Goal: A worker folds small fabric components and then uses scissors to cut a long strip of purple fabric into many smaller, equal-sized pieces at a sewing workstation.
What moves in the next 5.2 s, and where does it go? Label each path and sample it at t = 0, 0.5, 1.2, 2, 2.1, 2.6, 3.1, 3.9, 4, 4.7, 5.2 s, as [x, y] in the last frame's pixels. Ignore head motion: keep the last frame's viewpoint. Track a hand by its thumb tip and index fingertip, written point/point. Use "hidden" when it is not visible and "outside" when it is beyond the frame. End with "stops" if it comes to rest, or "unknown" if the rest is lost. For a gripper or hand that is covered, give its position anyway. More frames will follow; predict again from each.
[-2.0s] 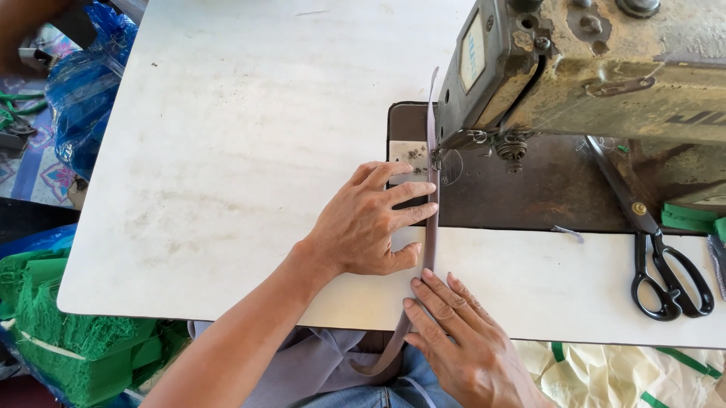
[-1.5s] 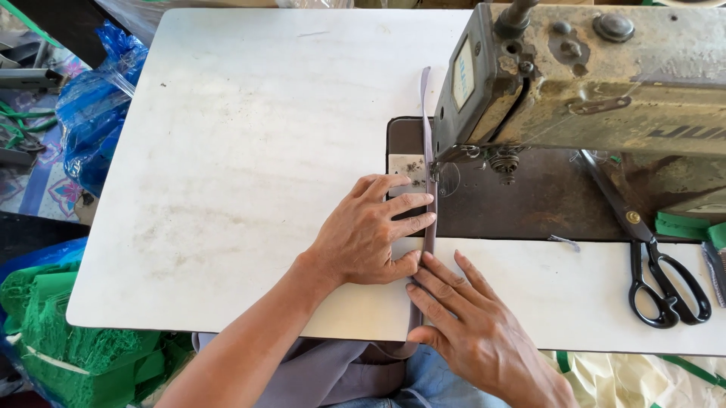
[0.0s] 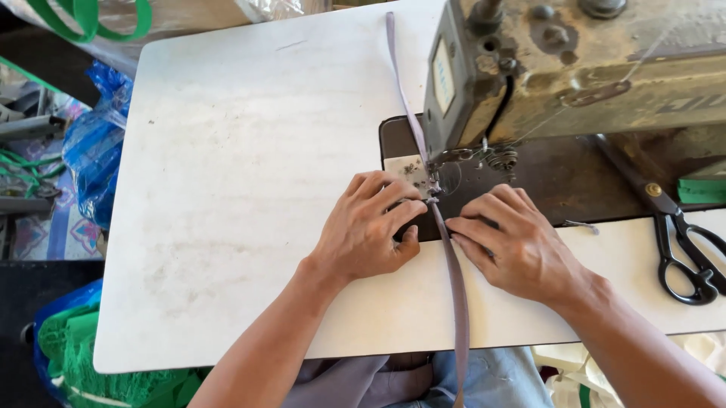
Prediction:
long purple fabric strip: [441, 224] [435, 212] [440, 202] [439, 201] [439, 200] [439, 199] [438, 194] [442, 206] [443, 210] [437, 200] [433, 196]
left hand: [411, 222]/[420, 209] [404, 214]/[428, 197] [406, 218]/[430, 192] [409, 224]/[431, 193] [410, 224]/[431, 193] [410, 225]/[430, 187] [412, 224]/[431, 185] [411, 216]/[428, 188] [412, 215]/[436, 193] [426, 244]/[440, 225] [423, 241]/[439, 220]
right hand: [456, 230]/[451, 224] [449, 230]/[452, 228] [455, 222]/[446, 217] [454, 222]/[442, 205] [454, 222]/[444, 205] [453, 220]/[443, 200] [452, 221]/[443, 197] [446, 283]/[443, 274] [446, 297]/[437, 285] [444, 369]/[428, 347] [443, 361]/[427, 340]

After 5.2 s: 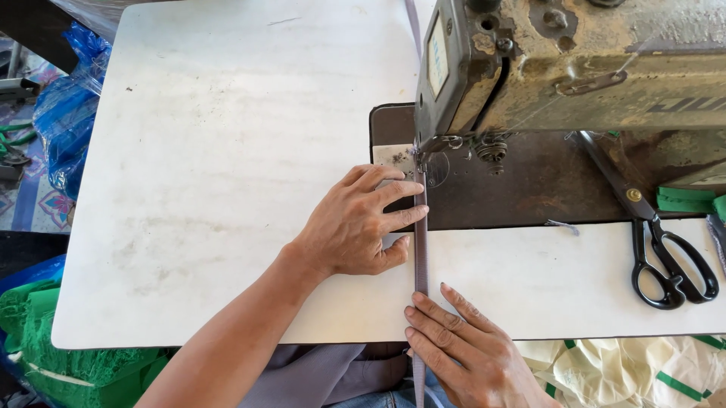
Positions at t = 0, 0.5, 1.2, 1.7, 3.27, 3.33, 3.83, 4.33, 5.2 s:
long purple fabric strip: [420, 187] [415, 165] [412, 130] [408, 99] [410, 78] [410, 79] [409, 66] [408, 25] outside
left hand: [406, 233]/[424, 212] [405, 230]/[423, 204] [405, 225]/[422, 201] [403, 223]/[423, 197] [411, 234]/[426, 207] [409, 233]/[424, 203] [421, 218]/[419, 176] [424, 206]/[424, 163] [423, 207]/[419, 163]
right hand: [417, 354]/[403, 332] [417, 329]/[402, 315] [423, 271]/[407, 263] [425, 244]/[407, 233] [437, 252]/[431, 207] [438, 251]/[430, 203] [429, 254]/[432, 176] [709, 235]/outside [689, 222]/outside

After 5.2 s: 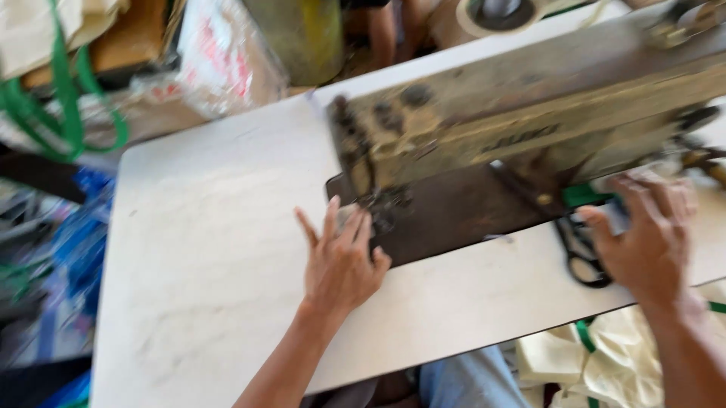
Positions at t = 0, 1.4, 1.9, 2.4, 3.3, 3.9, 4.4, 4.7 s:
long purple fabric strip: [318, 111] [281, 154] [231, 199] [287, 244] [300, 239] [251, 285] [240, 337] [225, 316]
black tailor's scissors: [549, 205] [549, 205] [549, 205] [554, 232] outside outside outside [414, 392]
left hand: [377, 253]/[365, 219] [346, 215]/[322, 195] [297, 296]/[293, 305] [313, 325]/[321, 343] [246, 387]/[246, 394] outside [303, 350]/[321, 319] [365, 259]/[370, 272]

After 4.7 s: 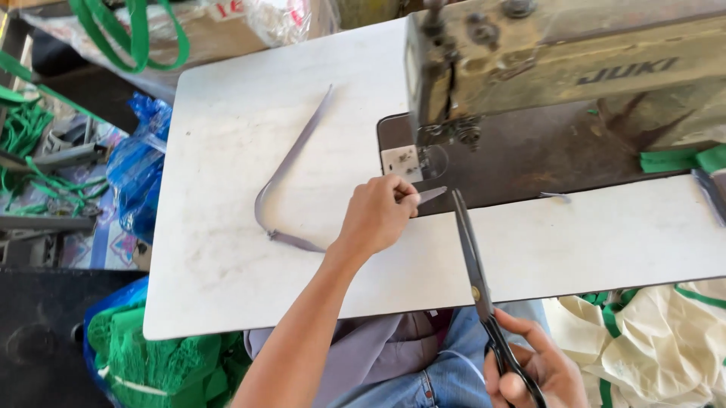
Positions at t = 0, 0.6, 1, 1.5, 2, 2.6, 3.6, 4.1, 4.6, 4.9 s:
long purple fabric strip: [270, 232] [265, 226] [258, 222] [255, 223] [254, 221] [252, 216] [281, 238] [293, 236] stops
black tailor's scissors: [480, 294] [469, 249] [466, 244] [454, 244] [417, 279] [411, 264] [472, 298] [485, 268] [471, 270] [430, 284]
left hand: [410, 197]/[413, 210] [405, 189]/[409, 201] [377, 191]/[376, 202] [372, 193]/[373, 204] [374, 191]/[375, 201] [377, 197]/[379, 205] [421, 219]/[419, 218] [415, 216]/[411, 214] [375, 219]/[379, 230] [372, 219]/[375, 228]
right hand: [501, 375]/[493, 313] [486, 316]/[465, 287] [482, 314]/[464, 286] [475, 316]/[463, 286] [429, 361]/[430, 316] [406, 324]/[412, 288] [475, 391]/[477, 341] [490, 357]/[478, 321] [479, 367]/[473, 322] [456, 370]/[454, 329]

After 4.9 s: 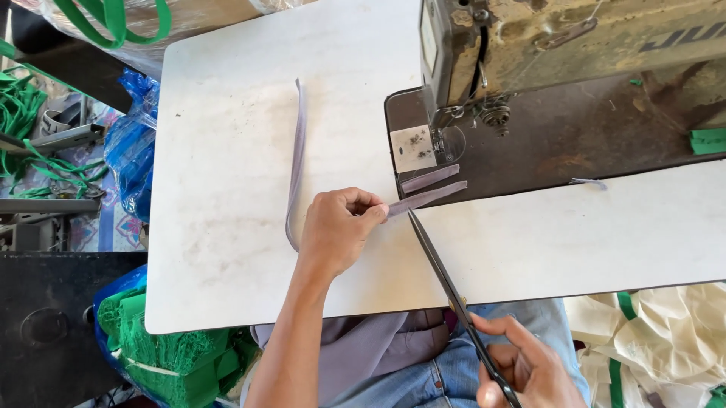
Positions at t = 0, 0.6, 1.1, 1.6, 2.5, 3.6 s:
long purple fabric strip: [290, 232] [287, 231] [289, 227] [316, 252] [313, 221] [308, 219]
black tailor's scissors: [454, 298] [435, 278] [436, 279] [488, 320] [475, 322] [450, 292]
left hand: [381, 208]/[385, 219] [379, 209]/[382, 218] [380, 210]/[381, 220] [432, 230]/[437, 229] [385, 225]/[394, 235] [380, 222]/[389, 234]
right hand: [473, 370]/[469, 322] [442, 349]/[444, 299] [443, 351]/[445, 301] [508, 382]/[500, 359] [491, 396]/[491, 347] [466, 361]/[463, 313]

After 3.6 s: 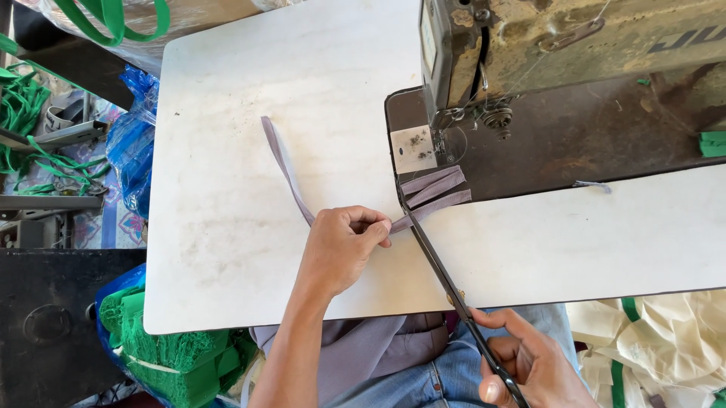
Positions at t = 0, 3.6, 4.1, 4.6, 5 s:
long purple fabric strip: [311, 221] [354, 264] [388, 245] stops
black tailor's scissors: [454, 296] [489, 301] [491, 286] [478, 293] [469, 299]
left hand: [383, 225]/[392, 237] [431, 230]/[430, 230] [409, 237]/[406, 222] stops
right hand: [471, 367]/[467, 317] [496, 386]/[502, 332] [500, 363]/[503, 317] unknown

